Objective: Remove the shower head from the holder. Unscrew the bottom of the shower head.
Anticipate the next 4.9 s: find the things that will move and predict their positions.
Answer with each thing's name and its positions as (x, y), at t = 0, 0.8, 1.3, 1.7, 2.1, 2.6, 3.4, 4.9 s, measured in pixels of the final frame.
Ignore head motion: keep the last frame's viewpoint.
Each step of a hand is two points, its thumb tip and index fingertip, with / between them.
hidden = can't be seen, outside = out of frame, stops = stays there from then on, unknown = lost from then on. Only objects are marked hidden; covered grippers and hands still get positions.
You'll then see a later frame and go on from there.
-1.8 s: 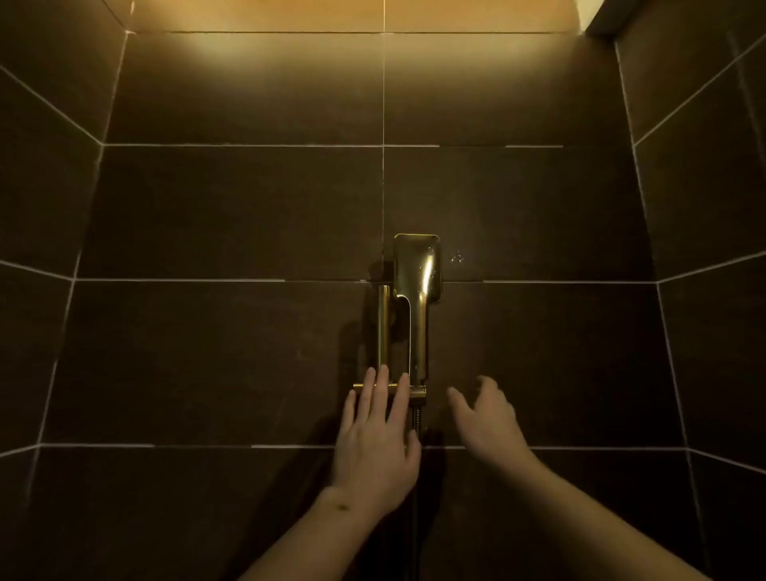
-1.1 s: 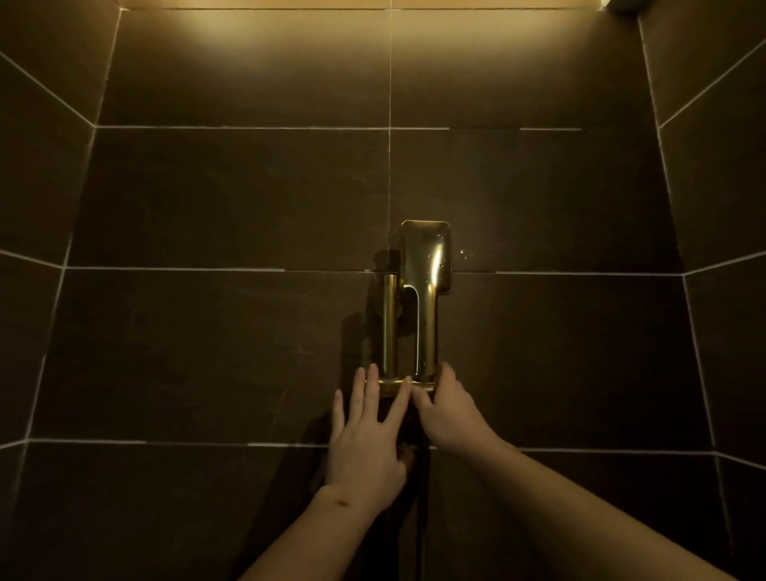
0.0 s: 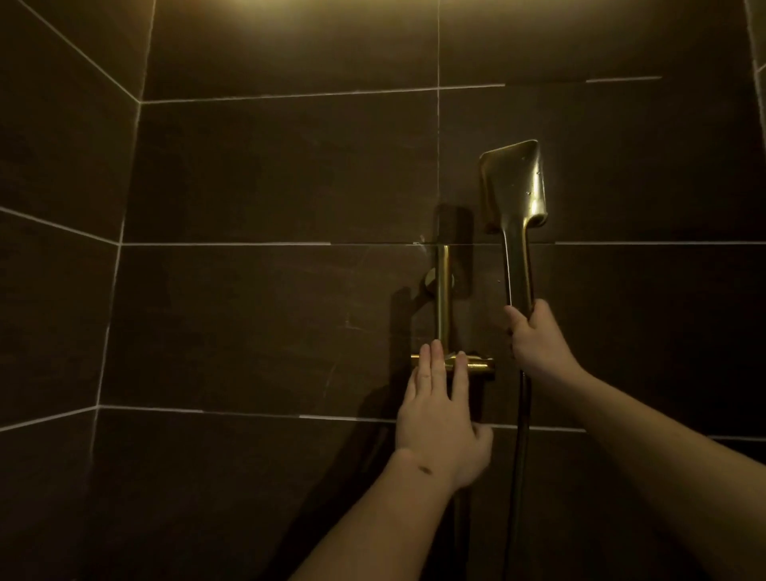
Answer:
gold handheld shower head: (515, 223) outside outside hidden hidden outside outside outside
left hand: (483, 418)/(463, 347) outside outside outside outside outside outside outside
right hand: (506, 310)/(517, 300) outside unknown

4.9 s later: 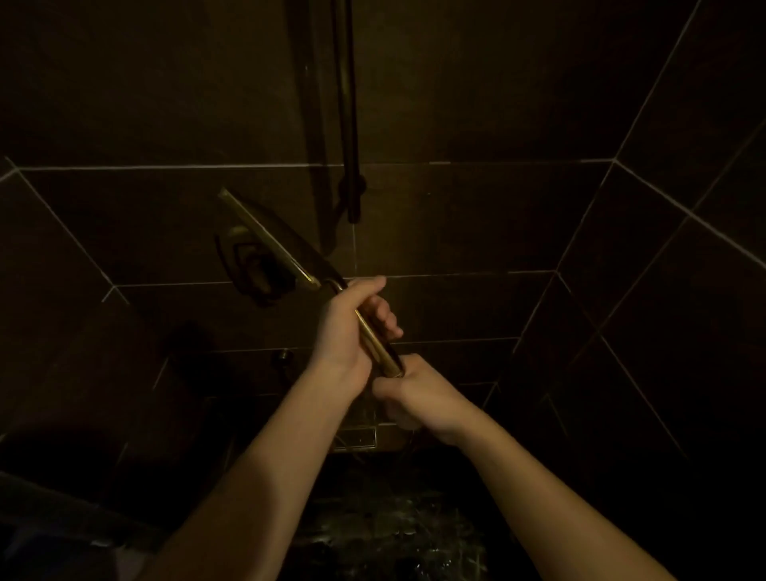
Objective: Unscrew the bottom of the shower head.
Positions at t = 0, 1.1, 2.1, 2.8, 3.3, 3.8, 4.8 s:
gold handheld shower head: (316, 276) (375, 238) (302, 265) (359, 239) (346, 260) (354, 226) (393, 176)
metal shower hose: hidden (406, 474) (408, 481) (418, 480) (424, 479) (430, 454) (424, 460)
left hand: (387, 282)/(378, 297) (392, 273)/(391, 292) (381, 272)/(372, 307) (400, 259)/(386, 277) (396, 251)/(397, 279) (413, 244)/(419, 262) (413, 208)/(419, 228)
right hand: (365, 391)/(376, 392) (360, 401)/(390, 390) (355, 415)/(387, 399) (376, 390)/(385, 384) (394, 371)/(390, 380) (379, 381)/(411, 375) (371, 372)/(416, 362)

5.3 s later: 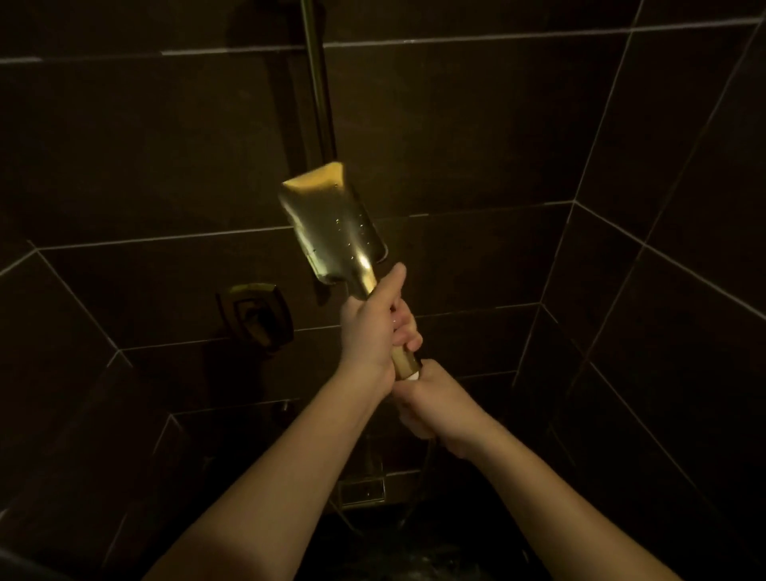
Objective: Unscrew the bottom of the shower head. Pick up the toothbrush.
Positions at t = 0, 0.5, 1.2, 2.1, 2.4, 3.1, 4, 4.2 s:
gold handheld shower head: (357, 266) (342, 256) (335, 261) (333, 283) (342, 293) (284, 87) (238, 22) (252, 6)
metal shower hose: (423, 479) (424, 469) (406, 470) (466, 437) (473, 437) (441, 195) (398, 120) (403, 119)
left hand: (405, 270)/(397, 307) (393, 273)/(406, 295) (387, 258)/(380, 275) (355, 306)/(348, 310) (345, 314)/(343, 317) (343, 127)/(330, 144) (294, 54)/(284, 73) (303, 41)/(295, 57)
right hand: (383, 393)/(390, 396) (379, 403)/(409, 392) (383, 375)/(381, 384) (432, 368)/(432, 365) (436, 358)/(435, 351) outside outside outside

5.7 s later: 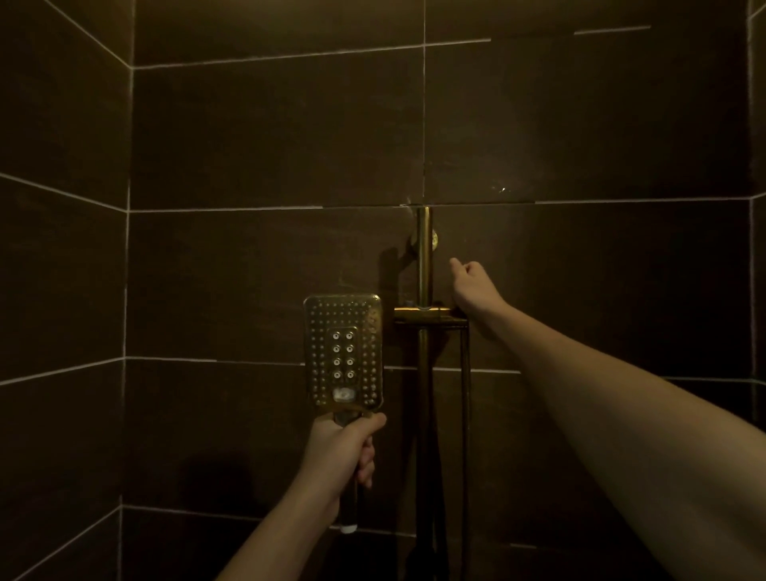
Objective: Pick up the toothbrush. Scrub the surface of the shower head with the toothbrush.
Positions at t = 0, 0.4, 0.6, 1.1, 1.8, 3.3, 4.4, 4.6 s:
gold handheld shower head: (345, 400) (346, 407) (351, 413) (379, 471) outside hidden outside outside
metal shower hose: (466, 437) (453, 444) (456, 452) (447, 488) hidden hidden (456, 517) (456, 517)
left hand: (384, 420)/(370, 442) (383, 427)/(372, 446) (388, 434)/(378, 451) (420, 511)/(408, 531) outside unknown
right hand: (452, 259)/(451, 271) (447, 281)/(444, 292) (449, 296)/(437, 302) (450, 325)/(454, 300) unknown

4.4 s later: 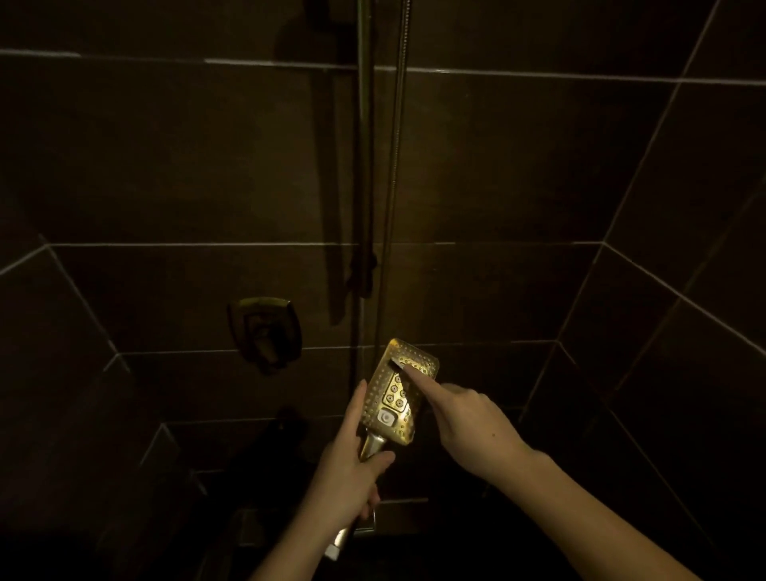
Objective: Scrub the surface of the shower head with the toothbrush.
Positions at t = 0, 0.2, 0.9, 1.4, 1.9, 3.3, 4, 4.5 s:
gold handheld shower head: (383, 428) (387, 430) (399, 438) (407, 432) (402, 436) (417, 431) (419, 422) (422, 424)
white toothbrush: (431, 383) (424, 383) (450, 407) (471, 391) (451, 425) (468, 419) (470, 410) (464, 432)
right hand: (427, 403)/(409, 351) (421, 387)/(405, 350) (445, 427)/(423, 371) (466, 404)/(450, 357) (453, 444)/(427, 392) (466, 446)/(441, 385) (464, 439)/(449, 380) (469, 457)/(439, 395)

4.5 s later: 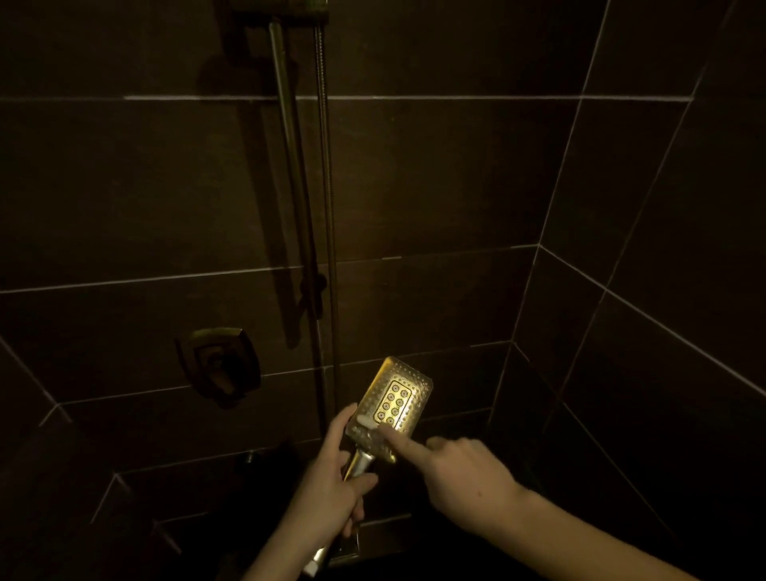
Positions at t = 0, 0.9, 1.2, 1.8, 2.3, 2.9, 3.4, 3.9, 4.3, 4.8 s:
gold handheld shower head: (372, 441) (376, 446) (374, 445) (366, 459) (354, 443) (361, 461) (368, 465) (364, 464) (352, 452) (350, 445)
white toothbrush: (403, 444) (443, 384) (436, 388) (416, 436) (410, 428) (410, 446) (414, 452) (411, 446) (403, 446) (403, 451)
left hand: (374, 477)/(360, 403) (377, 481)/(367, 404) (377, 481)/(363, 405) (366, 474)/(371, 405) (349, 470)/(365, 394) (363, 443)/(373, 400) (358, 450)/(382, 405) (347, 494)/(377, 410) (336, 481)/(364, 399) (334, 471)/(367, 393)
right hand: (420, 467)/(383, 409) (453, 399)/(426, 347) (447, 406)/(417, 354) (433, 439)/(384, 412) (428, 434)/(379, 400) (426, 454)/(377, 421) (432, 467)/(379, 433) (429, 456)/(371, 430) stops

